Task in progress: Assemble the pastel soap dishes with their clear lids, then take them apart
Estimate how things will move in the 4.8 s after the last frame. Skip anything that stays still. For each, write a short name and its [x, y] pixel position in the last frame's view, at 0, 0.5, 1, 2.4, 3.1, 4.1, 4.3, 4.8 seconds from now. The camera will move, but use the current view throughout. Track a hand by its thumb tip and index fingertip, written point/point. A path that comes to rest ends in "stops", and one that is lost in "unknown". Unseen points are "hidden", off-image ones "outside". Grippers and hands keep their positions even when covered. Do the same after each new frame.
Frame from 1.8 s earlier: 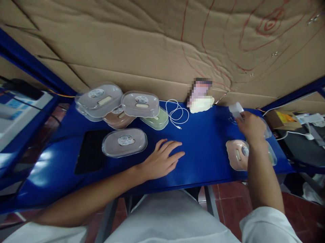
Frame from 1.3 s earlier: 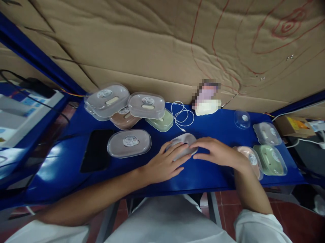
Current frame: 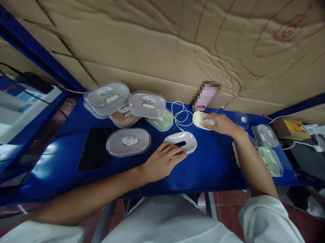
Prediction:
gray soap dish: [181, 142] [188, 146] [190, 152] [191, 140] [188, 142] [182, 138] stops
cream drip tray: [203, 121] [211, 148] [193, 166] [190, 142] [187, 143] [182, 139] [182, 138] hidden
clear lid with sticker: [252, 142] [252, 142] [252, 142] [252, 142] [237, 133] [196, 128] [184, 135] [181, 134]
left hand: [177, 158]/[186, 155] [179, 164]/[187, 167] [181, 168]/[188, 171] [184, 153]/[186, 149] [177, 152]/[182, 150] [173, 148]/[178, 137] [173, 147]/[179, 134] [175, 147]/[176, 134]
right hand: [203, 125]/[202, 119] [207, 139]/[201, 139] [215, 128]/[211, 122] [195, 154]/[186, 145] [229, 135]/[237, 128] [201, 140]/[201, 126] [193, 147]/[189, 133] [190, 148]/[184, 134]

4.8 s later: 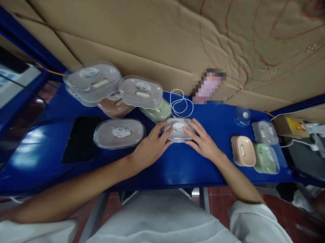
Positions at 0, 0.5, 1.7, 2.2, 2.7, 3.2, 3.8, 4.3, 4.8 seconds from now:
gray soap dish: [179, 131] [185, 125] stops
clear lid with sticker: [179, 128] [185, 122] stops
peach soap dish: [243, 151] [240, 149] [225, 137] [226, 140] [225, 138] [208, 148] [187, 151] stops
cream drip tray: [242, 150] [242, 148] [203, 154] [192, 151] [188, 153] [185, 154] [186, 151] stops
left hand: [172, 141]/[173, 127] [173, 149]/[179, 146] [176, 164]/[187, 162] [178, 164]/[187, 161] [176, 165]/[176, 162] [179, 166]/[192, 164] [177, 161]/[182, 159] stops
right hand: [187, 143]/[182, 128] [234, 139]/[246, 131] [219, 147]/[223, 138] [196, 170]/[185, 164] [223, 149]/[229, 140] [215, 166]/[212, 158] [196, 166]/[190, 157] [194, 165]/[190, 158] [192, 166]/[188, 159]

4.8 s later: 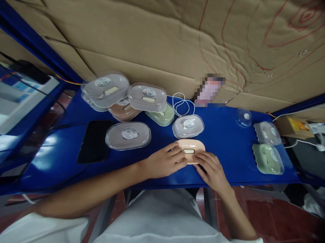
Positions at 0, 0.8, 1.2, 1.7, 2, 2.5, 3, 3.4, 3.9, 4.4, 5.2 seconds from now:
gray soap dish: [188, 127] [188, 127] [188, 127] [188, 127] [188, 127] [188, 127] [188, 127] [186, 127] [205, 125] [210, 125] [208, 125]
clear lid with sticker: [188, 124] [188, 124] [188, 124] [188, 124] [188, 124] [188, 124] [188, 124] [188, 125] [207, 124] [212, 123] [226, 124]
peach soap dish: [190, 151] [191, 151] [192, 151] [189, 149] [191, 150] [189, 150] [187, 150] [190, 153] [190, 150] [185, 147] [187, 142]
clear lid with sticker: [244, 118] [237, 119] [237, 118] [195, 146] [192, 148] [191, 148] [189, 148] [190, 151] [190, 149] [184, 136] [184, 132]
left hand: [181, 162]/[183, 160] [181, 162]/[184, 160] [181, 163]/[184, 160] [182, 164]/[187, 165] [182, 163]/[186, 161] [180, 161]/[185, 160] [179, 162]/[181, 159] [185, 167]/[184, 157] [184, 160]/[183, 150] [179, 143]/[178, 137] [183, 159]/[191, 152]
right hand: [196, 167]/[192, 160] [230, 121]/[240, 121] [232, 124]/[241, 117] [198, 164]/[198, 151] [196, 169]/[196, 156] [191, 166]/[186, 152] [188, 166]/[183, 151] [201, 136]/[193, 126] [206, 136]/[210, 121] [216, 126]/[218, 117] [203, 132]/[204, 124]

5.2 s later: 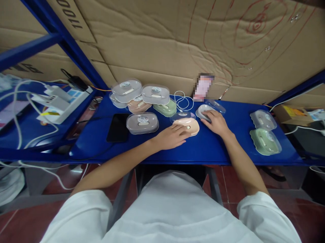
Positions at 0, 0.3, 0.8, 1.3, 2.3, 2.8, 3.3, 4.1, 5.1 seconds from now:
gray soap dish: [204, 112] [204, 112] [204, 112] [203, 112] [200, 104] stops
gray soap dish: [155, 95] [155, 95] [155, 95] [155, 95] [155, 95] [167, 98] [172, 98] [174, 98] [180, 95]
clear lid with sticker: [156, 91] [156, 91] [156, 91] [156, 91] [156, 91] [167, 94] [174, 94] [178, 90] [178, 90]
cream drip tray: [156, 96] [156, 96] [156, 96] [156, 96] [156, 96] [167, 99] hidden hidden [172, 95]
green soap dish: [167, 108] [167, 108] [167, 108] [167, 108] [167, 108] [167, 108] [167, 108] [167, 108] [161, 104]
clear lid with sticker: [167, 106] [167, 106] [167, 106] [167, 106] [167, 106] [167, 106] [167, 106] [167, 106] [162, 100]
left hand: [185, 141]/[191, 134] [184, 138]/[191, 130] [183, 136]/[190, 130] [183, 131]/[189, 126] [173, 117]/[174, 118] [175, 121]/[174, 123] [171, 119]/[172, 117] [172, 120]/[172, 119] [172, 125]/[171, 124]
right hand: [201, 119]/[202, 114] [202, 119]/[202, 113] [202, 119]/[202, 114] [204, 116]/[202, 112] [168, 105]/[166, 90] [171, 103]/[168, 92] [176, 92]/[175, 89] [175, 99]/[175, 97] [168, 110]/[163, 101]

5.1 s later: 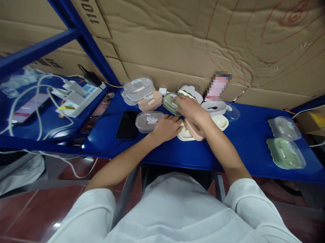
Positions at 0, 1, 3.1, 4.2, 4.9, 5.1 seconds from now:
cream drip tray: [184, 93] [184, 93] [185, 96] [196, 94] stops
green soap dish: [172, 103] [174, 102] [173, 114] stops
clear lid with sticker: [173, 99] [175, 96] [174, 90] hidden hidden hidden
gray soap dish: [147, 123] [147, 123] [159, 86] hidden [176, 100] [175, 97]
clear lid with sticker: [150, 119] [150, 119] [151, 84] hidden [183, 99] [205, 102]
left hand: [181, 127]/[180, 125] [181, 127]/[180, 125] [162, 88]/[151, 74] unknown
right hand: [178, 110]/[173, 101] [177, 108]/[173, 104] [186, 99]/[185, 97] [180, 92]/[188, 100] [180, 107]/[175, 91] [204, 105]/[200, 93]

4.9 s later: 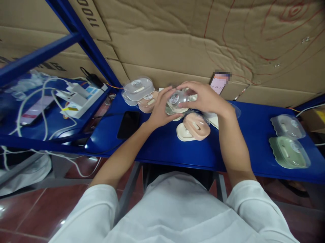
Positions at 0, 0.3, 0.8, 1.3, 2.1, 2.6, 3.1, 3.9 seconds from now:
clear lid with sticker: [180, 98] [202, 101] [211, 109] [205, 110] [205, 110] hidden hidden hidden
gray soap dish: [139, 89] [139, 89] [145, 86] [150, 83] [171, 95] [168, 92] [168, 93] [184, 90]
clear lid with sticker: [137, 84] [137, 84] [142, 81] [147, 78] [184, 89] [193, 103] [193, 113] [193, 113]
cream drip tray: [140, 89] [140, 89] [145, 87] [148, 85] [173, 95] [167, 93] stops
left hand: [183, 116]/[175, 90] [171, 99]/[160, 80] unknown
right hand: [178, 106]/[173, 91] [202, 104]/[199, 92] [208, 102]/[207, 94] [205, 96]/[209, 92] [185, 91]/[184, 84] [188, 89]/[187, 84] [175, 93]/[172, 96] [191, 82]/[190, 91]

